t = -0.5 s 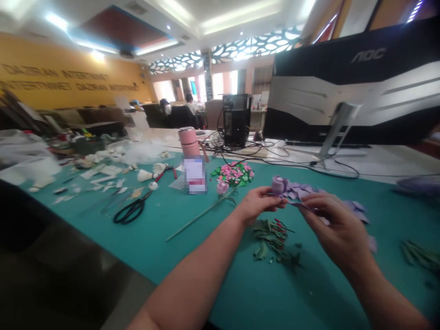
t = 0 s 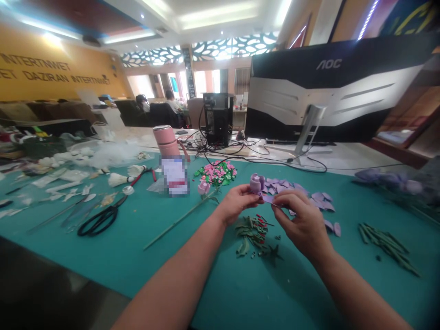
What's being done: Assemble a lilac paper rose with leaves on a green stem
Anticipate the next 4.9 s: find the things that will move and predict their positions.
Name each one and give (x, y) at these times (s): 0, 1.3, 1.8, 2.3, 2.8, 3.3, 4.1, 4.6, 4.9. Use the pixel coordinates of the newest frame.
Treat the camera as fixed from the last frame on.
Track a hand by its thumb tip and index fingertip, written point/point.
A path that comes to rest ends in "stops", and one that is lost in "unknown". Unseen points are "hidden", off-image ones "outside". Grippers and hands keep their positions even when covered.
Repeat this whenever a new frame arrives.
lilac petal: (269, 198) (268, 201) (268, 201) (267, 200) (269, 198) (266, 195) (263, 199) (264, 205) (264, 208)
lilac petal: hidden hidden hidden hidden hidden hidden (328, 205) (279, 192) (276, 197)
right hand: (278, 207)/(275, 207) (274, 210)/(274, 211) (274, 212)/(274, 211) (273, 210)/(273, 210) (275, 205)/(273, 207) (287, 194)/(284, 192) (336, 220)/(330, 218) (282, 199)/(281, 200) (283, 201)/(278, 201)

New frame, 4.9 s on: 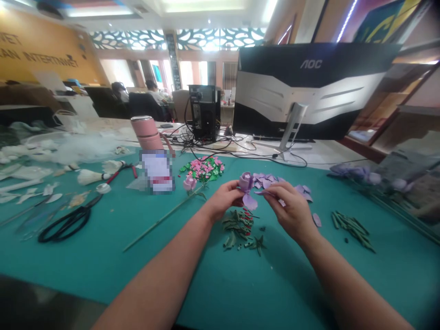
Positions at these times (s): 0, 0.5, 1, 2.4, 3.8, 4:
lilac rose head: (246, 182) (250, 185) (251, 188) (256, 194) (247, 171) (246, 169)
lilac petal: (250, 203) (250, 207) (251, 208) (256, 214) (231, 177) (229, 175)
left hand: (249, 194)/(251, 188) (253, 194)/(253, 192) (254, 196)/(255, 193) (255, 201)/(258, 196) (246, 183)/(244, 180) (244, 182)/(243, 181)
right hand: (267, 195)/(262, 195) (267, 198)/(263, 198) (265, 201)/(261, 199) (266, 204)/(260, 199) (319, 184)/(312, 181) (310, 197)/(307, 198)

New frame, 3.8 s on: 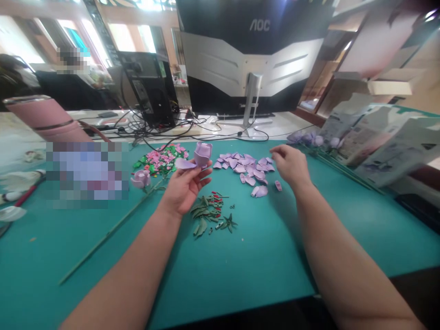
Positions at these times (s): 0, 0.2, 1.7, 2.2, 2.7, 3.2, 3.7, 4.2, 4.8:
lilac rose head: (202, 154) (200, 152) (200, 159) (204, 158) (216, 165) (209, 159) stops
lilac petal: (185, 164) (182, 163) (184, 169) (186, 168) (199, 175) (191, 170) stops
lilac petal: (269, 167) (266, 167) hidden (216, 178) (222, 181) (223, 173) (215, 173) stops
left hand: (203, 167)/(201, 165) (201, 167)/(200, 166) (199, 172)/(197, 167) (202, 171)/(200, 166) (214, 176)/(212, 166) (209, 173)/(205, 166) stops
right hand: (275, 155)/(269, 153) (270, 168)/(268, 169) unknown

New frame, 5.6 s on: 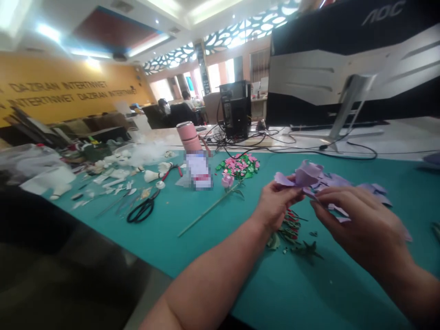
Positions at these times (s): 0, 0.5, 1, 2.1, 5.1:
lilac rose head: (307, 174) (292, 166) (281, 160) (290, 170) (326, 179)
lilac petal: (284, 180) (271, 164) (264, 162) (268, 168) (306, 166)
lilac petal: (309, 192) (292, 183) (279, 176) (289, 187) (317, 197)
lilac petal: hidden hidden (382, 195) (325, 193) (326, 204)
left hand: (309, 188)/(301, 180) (291, 177)/(285, 170) (280, 171)/(279, 167) (287, 179)/(283, 174) (322, 194)/(317, 181)
right hand: (318, 203)/(321, 205) (375, 174)/(361, 173) (380, 206)/(379, 206) (327, 201)/(328, 199) (319, 190)/(317, 193)

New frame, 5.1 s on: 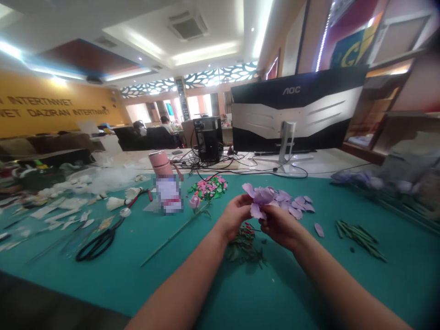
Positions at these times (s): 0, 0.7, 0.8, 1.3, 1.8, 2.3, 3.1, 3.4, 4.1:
lilac rose head: (261, 197) (255, 199) (251, 197) (249, 193) (249, 194) (250, 194) (252, 195) (252, 195) (254, 198)
lilac petal: (248, 189) (242, 194) (237, 191) (233, 191) (234, 192) (235, 192) (236, 194) (236, 194) (240, 192)
lilac petal: (256, 212) (249, 216) (243, 211) (243, 210) (245, 210) (247, 211) (248, 212) (249, 213) (248, 209)
lilac petal: (264, 216) (259, 221) (257, 218) (260, 202) (261, 200) (258, 202) stops
left hand: (258, 209)/(257, 199) (251, 207)/(251, 200) (247, 204)/(246, 199) (244, 201)/(242, 197) (245, 202)/(243, 197) (246, 202)/(243, 198) (248, 204)/(244, 199) stops
right hand: (258, 206)/(259, 208) (255, 210)/(254, 216) (258, 215)/(253, 211) (263, 206)/(260, 196) (265, 206)/(262, 206) stops

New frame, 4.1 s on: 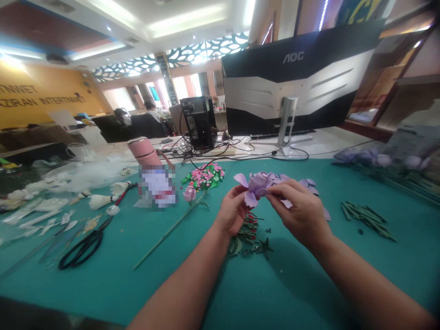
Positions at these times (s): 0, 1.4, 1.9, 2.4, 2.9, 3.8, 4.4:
lilac rose head: (256, 186) (258, 190) (254, 188) (236, 173) (236, 173) (239, 175) (244, 180)
lilac petal: hidden hidden hidden (314, 190) (307, 187) (302, 186) (284, 188)
left hand: (253, 194)/(247, 188) (261, 201)/(251, 194) (258, 196)/(249, 192) (236, 184)/(234, 182) (237, 184)/(233, 183) (239, 186)/(235, 184) (241, 190)/(236, 189)

